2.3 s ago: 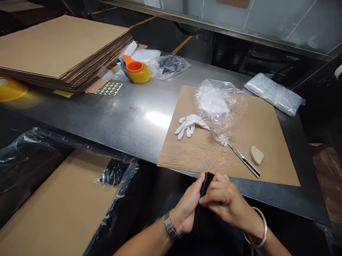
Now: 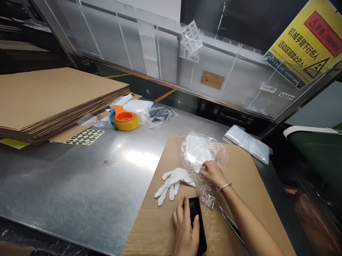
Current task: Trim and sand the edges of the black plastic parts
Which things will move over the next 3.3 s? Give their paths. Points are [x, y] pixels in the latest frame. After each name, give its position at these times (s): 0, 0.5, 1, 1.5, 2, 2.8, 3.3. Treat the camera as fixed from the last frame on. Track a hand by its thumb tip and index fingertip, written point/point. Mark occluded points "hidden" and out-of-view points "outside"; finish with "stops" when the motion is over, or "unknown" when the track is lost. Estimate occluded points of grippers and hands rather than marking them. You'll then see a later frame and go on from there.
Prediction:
black plastic housing: [197, 224] [195, 232] [195, 232] [195, 232] [195, 232] outside outside
small clear plastic bag: hidden [205, 179] [215, 187] [214, 203] [195, 205] [182, 208] [185, 226]
left hand: [192, 213]/[186, 195] [195, 192]/[198, 179] [218, 171]/[219, 177] [215, 191]/[210, 194] [192, 207]/[196, 199] [181, 228]/[185, 226] [191, 253]/[197, 245]
right hand: [201, 166]/[202, 164] [210, 162]/[208, 162] [226, 174]/[218, 177] [214, 196]/[220, 205] [199, 212]/[201, 221] outside outside

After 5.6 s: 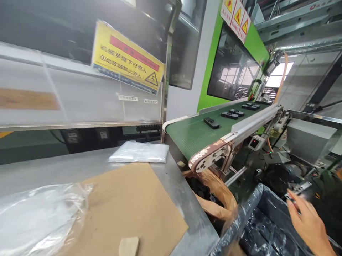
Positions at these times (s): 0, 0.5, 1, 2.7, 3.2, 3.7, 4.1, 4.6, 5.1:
black plastic housing: [212, 123] [207, 122] outside hidden hidden hidden hidden hidden hidden
beige sanding block: [129, 247] [129, 247] [129, 247] hidden hidden hidden hidden [129, 239] [122, 247]
right hand: [285, 200]/[283, 190] [203, 117]/[205, 118] outside unknown

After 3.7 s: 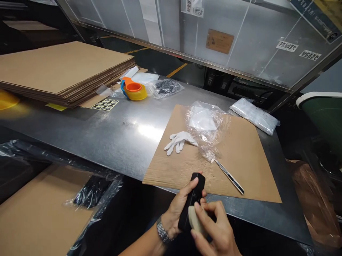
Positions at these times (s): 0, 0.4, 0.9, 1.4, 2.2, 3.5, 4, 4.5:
black plastic housing: [191, 201] [189, 196] [197, 198] [200, 211] [199, 214] [201, 214] [193, 203] [182, 186]
beige sanding block: [196, 221] [198, 225] [245, 168] [248, 170] stops
craft knife: [229, 177] [229, 177] [229, 177] [229, 177] [229, 177] [229, 177] [226, 173] [224, 192]
left hand: [195, 176]/[205, 175] [190, 172]/[198, 180] [202, 209]/[203, 183] [207, 221]/[207, 189] [204, 224]/[206, 193] [205, 224]/[205, 193] [197, 200]/[202, 193] [174, 173]/[187, 178]
right hand: [198, 233]/[194, 208] [200, 229]/[196, 223] [245, 168]/[246, 164] [210, 217]/[208, 202] [211, 218]/[207, 210] [213, 215]/[211, 214] [224, 175]/[222, 173] [224, 183]/[220, 190]

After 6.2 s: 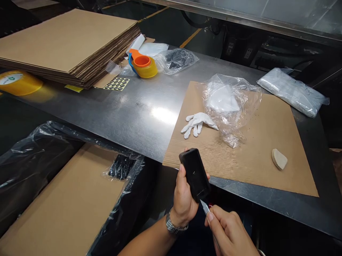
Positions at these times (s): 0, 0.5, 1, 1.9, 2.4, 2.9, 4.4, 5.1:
black plastic housing: [195, 175] [196, 177] [196, 176] [189, 175] [186, 177] [187, 177] [197, 177] [198, 178]
craft knife: [212, 225] [211, 227] [214, 226] [210, 213] [206, 214] [207, 212] [221, 207] [221, 207]
left hand: [182, 163]/[190, 152] [184, 164]/[189, 152] [184, 163]/[195, 152] [174, 169]/[185, 155] [169, 174]/[174, 155] [172, 173]/[176, 157] [186, 163]/[204, 167] [188, 163]/[205, 168]
right hand: [206, 211]/[206, 233] [204, 212]/[207, 236] [206, 209]/[205, 231] [214, 218]/[208, 206] [216, 217]/[208, 205] [220, 219]/[209, 205] [225, 213]/[221, 198] [226, 213]/[221, 201]

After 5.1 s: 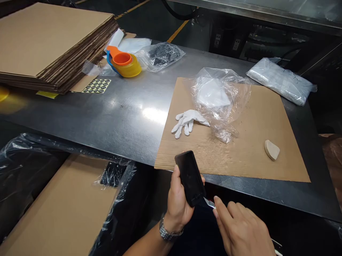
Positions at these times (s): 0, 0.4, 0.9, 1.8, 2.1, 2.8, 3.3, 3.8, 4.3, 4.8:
black plastic housing: [190, 178] [192, 178] [195, 179] [197, 178] [195, 175] [209, 188] [215, 211] [215, 203] [217, 185] [236, 204]
craft knife: [214, 206] [215, 205] [217, 203] [216, 202] [229, 219] [249, 156] stops
left hand: [178, 164]/[197, 167] [181, 164]/[198, 168] [185, 163]/[200, 171] [187, 163]/[202, 173] [186, 161]/[202, 167] [208, 172]/[218, 181] [213, 184]/[229, 207] [212, 182]/[221, 188] [221, 190]/[222, 175] [226, 209]/[229, 205]
right hand: [220, 211]/[216, 199] [221, 209]/[217, 197] [223, 206]/[226, 216] [218, 201]/[222, 213] [222, 194]/[215, 212] [200, 221]/[196, 208] [224, 173]/[219, 176] [221, 184]/[221, 192] [233, 211]/[222, 176] [247, 194]/[237, 174]

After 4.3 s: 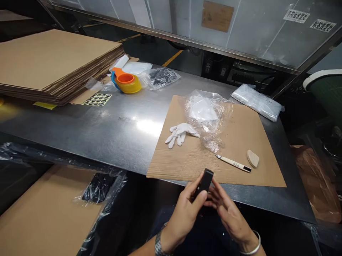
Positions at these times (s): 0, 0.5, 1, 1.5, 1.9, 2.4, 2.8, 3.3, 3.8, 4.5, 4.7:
black plastic housing: [203, 188] [219, 204] [218, 205] [216, 204] [219, 205] [219, 207] [219, 209] [218, 211] stops
left hand: [206, 191]/[208, 179] [210, 207]/[213, 206] [209, 206]/[213, 200] [209, 205]/[216, 203] [208, 211]/[214, 205] [210, 222]/[214, 211] [209, 222]/[212, 212] [207, 224]/[210, 215] [208, 219]/[210, 214] [209, 217]/[209, 216] [210, 214]/[214, 217]
right hand: [216, 210]/[209, 180] [228, 194]/[221, 178] [227, 184]/[220, 178] [228, 189]/[224, 178] [226, 190]/[227, 182] [226, 192]/[229, 184] [226, 194]/[229, 184] [224, 196]/[227, 185] [222, 197]/[226, 186] [221, 198]/[226, 187] [223, 195]/[226, 186]

